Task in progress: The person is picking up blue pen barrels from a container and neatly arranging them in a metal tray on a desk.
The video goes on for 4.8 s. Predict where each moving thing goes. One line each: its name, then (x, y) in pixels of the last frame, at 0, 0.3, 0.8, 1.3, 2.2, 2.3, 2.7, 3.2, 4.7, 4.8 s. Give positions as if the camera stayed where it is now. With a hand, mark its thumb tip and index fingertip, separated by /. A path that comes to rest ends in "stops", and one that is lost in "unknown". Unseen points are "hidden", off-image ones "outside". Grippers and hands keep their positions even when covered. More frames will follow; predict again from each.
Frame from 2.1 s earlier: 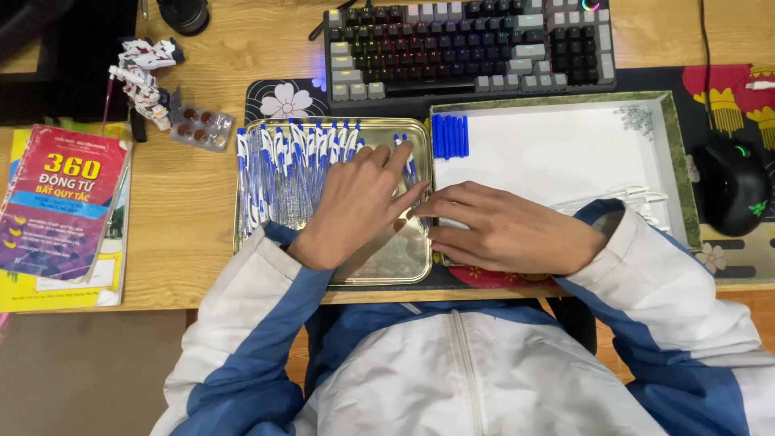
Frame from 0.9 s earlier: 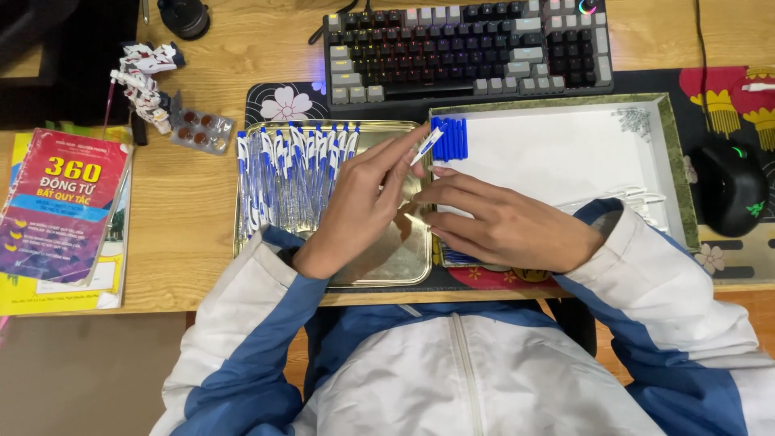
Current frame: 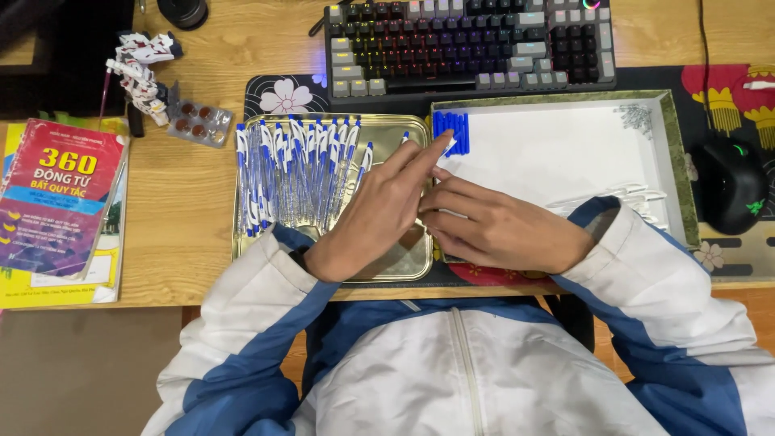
clear pen with white clip: (443, 153) (443, 159) (460, 184) (455, 182) hidden hidden hidden hidden hidden hidden
short blue pen tube: hidden hidden hidden (487, 166) (480, 149) (481, 148) (482, 142) (479, 133) (470, 131) (469, 131)
left hand: (420, 170)/(452, 139) (428, 170)/(456, 139) (457, 196)/(483, 166) (449, 202)/(476, 161) (439, 197)/(478, 168) (441, 200)/(477, 170) stops
right hand: (429, 233)/(423, 226) (455, 207)/(444, 208) (483, 167)/(486, 182) (497, 155)/(496, 173) (486, 171)/(482, 147) (483, 178)/(470, 153) (482, 173)/(475, 142) (479, 178)/(467, 149) (478, 183)/(469, 143) (477, 183)/(468, 142)

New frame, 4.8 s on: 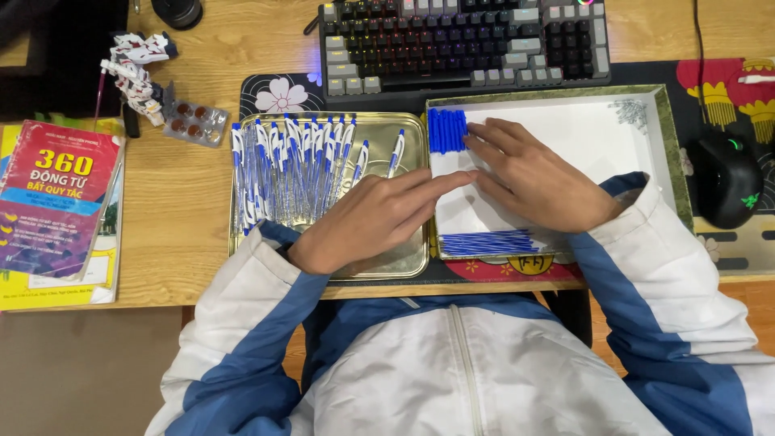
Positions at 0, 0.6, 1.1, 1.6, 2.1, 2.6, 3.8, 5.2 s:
clear pen with white clip: hidden hidden hidden hidden (447, 182) (428, 168) stops
thin blue ink refill: hidden hidden hidden hidden hidden hidden (503, 167) (481, 237)
left hand: (433, 201)/(472, 172) (432, 201)/(468, 173) (431, 200)/(466, 174) (429, 199)/(466, 174) (432, 195)/(464, 162) (416, 168)/(442, 160) (392, 181)/(453, 156) (407, 177)/(451, 152)
right hand: (473, 180)/(464, 139) (466, 188)/(461, 139) (468, 188)/(460, 143) (467, 188)/(460, 141) (469, 181)/(467, 135) (460, 197)/(446, 168) (544, 162)/(538, 153) (487, 238)/(476, 237)

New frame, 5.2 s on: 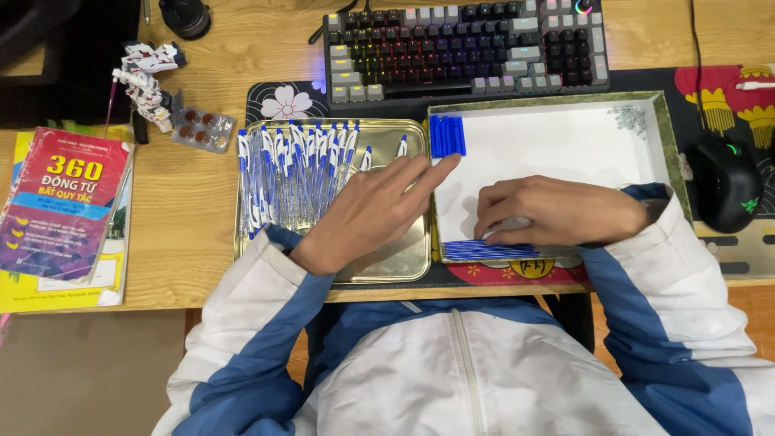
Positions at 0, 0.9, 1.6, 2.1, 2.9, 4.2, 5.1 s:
clear pen with white clip: (424, 172) hidden (450, 189) (449, 191) (449, 194) (617, 231) hidden
left hand: (409, 182)/(452, 158) (428, 184)/(448, 181) (444, 199)/(452, 197) (420, 191)/(455, 178) (440, 202)/(459, 177) (441, 194)/(468, 153) (396, 166)/(385, 137)
right hand: (488, 242)/(477, 242) (475, 202)/(467, 178) (458, 202)/(455, 196) (552, 145)/(552, 138) (581, 136)/(583, 115) (669, 234)/(652, 221) (557, 203)/(543, 178)

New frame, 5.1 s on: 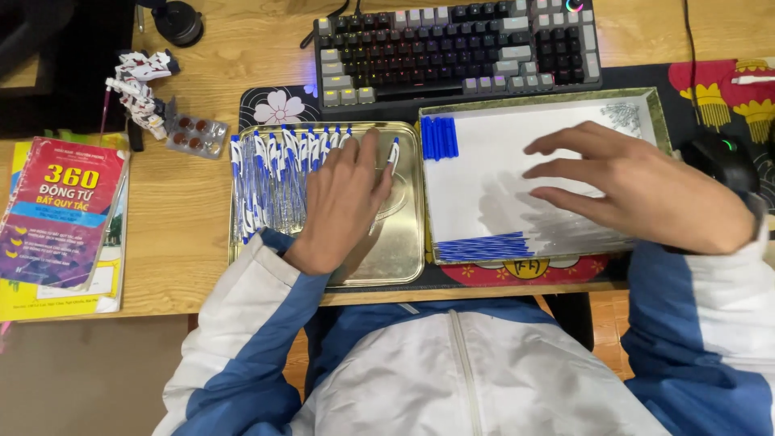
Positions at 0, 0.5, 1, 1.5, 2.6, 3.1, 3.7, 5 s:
clear pen with white clip: (390, 170) (381, 182) (377, 169) (391, 167) (413, 193) (411, 186) (415, 193) (421, 201)
short blue pen tube: hidden hidden hidden hidden hidden (463, 163) (477, 149) (457, 136)
left hand: (386, 167)/(375, 139) (385, 184)/(371, 183) (397, 166)/(405, 147) (400, 169)/(420, 142) (434, 195)/(457, 166) (423, 196)/(443, 165) (426, 192)/(451, 175) (434, 203)/(454, 190)
right hand: (546, 201)/(532, 177) (440, 222)/(437, 207) (423, 230)/(411, 215) (413, 241)/(401, 229) (454, 163)/(468, 183) (477, 148)/(478, 166) (495, 158)/(493, 146) (448, 167)/(456, 138)

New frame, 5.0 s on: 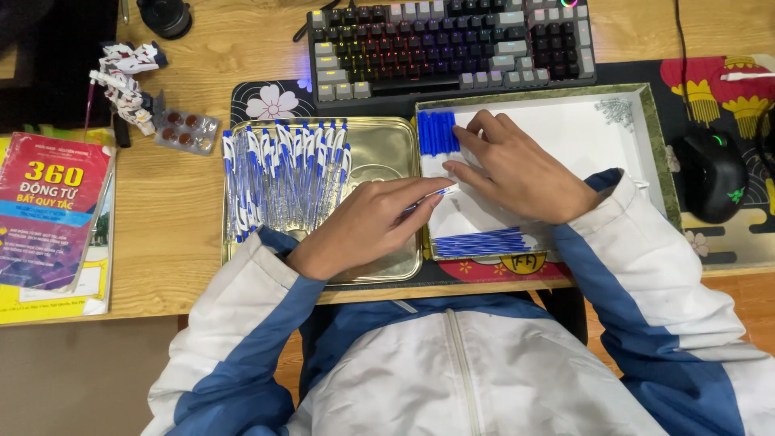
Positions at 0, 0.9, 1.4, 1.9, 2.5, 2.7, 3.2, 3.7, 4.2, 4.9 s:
clear pen with white clip: (430, 196) (430, 199) (433, 169) (441, 179) (425, 178) (422, 180) (420, 178) (422, 179) (448, 176) hidden
thin blue ink refill: hidden hidden hidden hidden (505, 167) (492, 184) (461, 236) (465, 241) (476, 238) hidden
left hand: (434, 199)/(453, 186) (437, 201)/(456, 189) (407, 179)/(435, 166) (425, 186)/(453, 180) (399, 177)/(446, 171) (404, 178)/(443, 171) (421, 187)/(452, 170) (422, 191)/(451, 172) (435, 186)/(444, 187) (446, 208)/(444, 205)
right hand: (446, 163)/(454, 133) (443, 169)/(450, 134) (449, 182)/(433, 168) (457, 185)/(457, 182) (556, 175)/(544, 171) (537, 189)/(524, 184) (464, 237)/(465, 232) (455, 235)/(455, 239) (458, 189)/(456, 180) (451, 207)/(447, 207)

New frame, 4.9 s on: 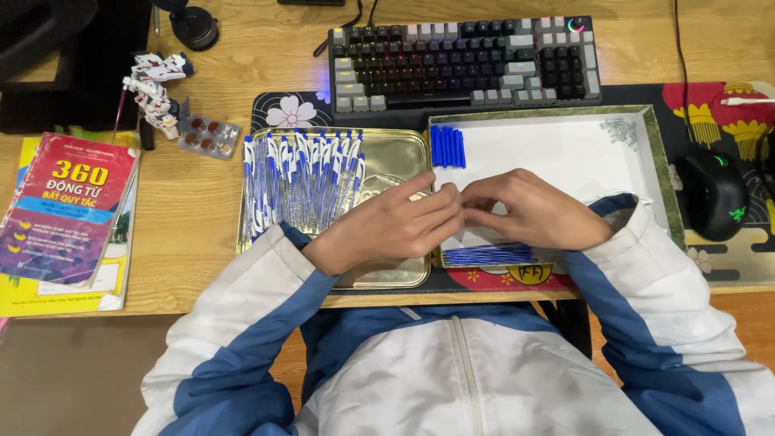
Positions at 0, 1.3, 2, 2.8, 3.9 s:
left hand: (459, 216)/(456, 214) (432, 187)/(458, 185) (449, 208)/(483, 189) (447, 197)/(479, 173) outside/(508, 433)
right hand: (462, 217)/(458, 217) (641, 119)/(652, 116) (475, 214)/(470, 209) (659, 198)/(634, 183) (555, 145)/(552, 92)

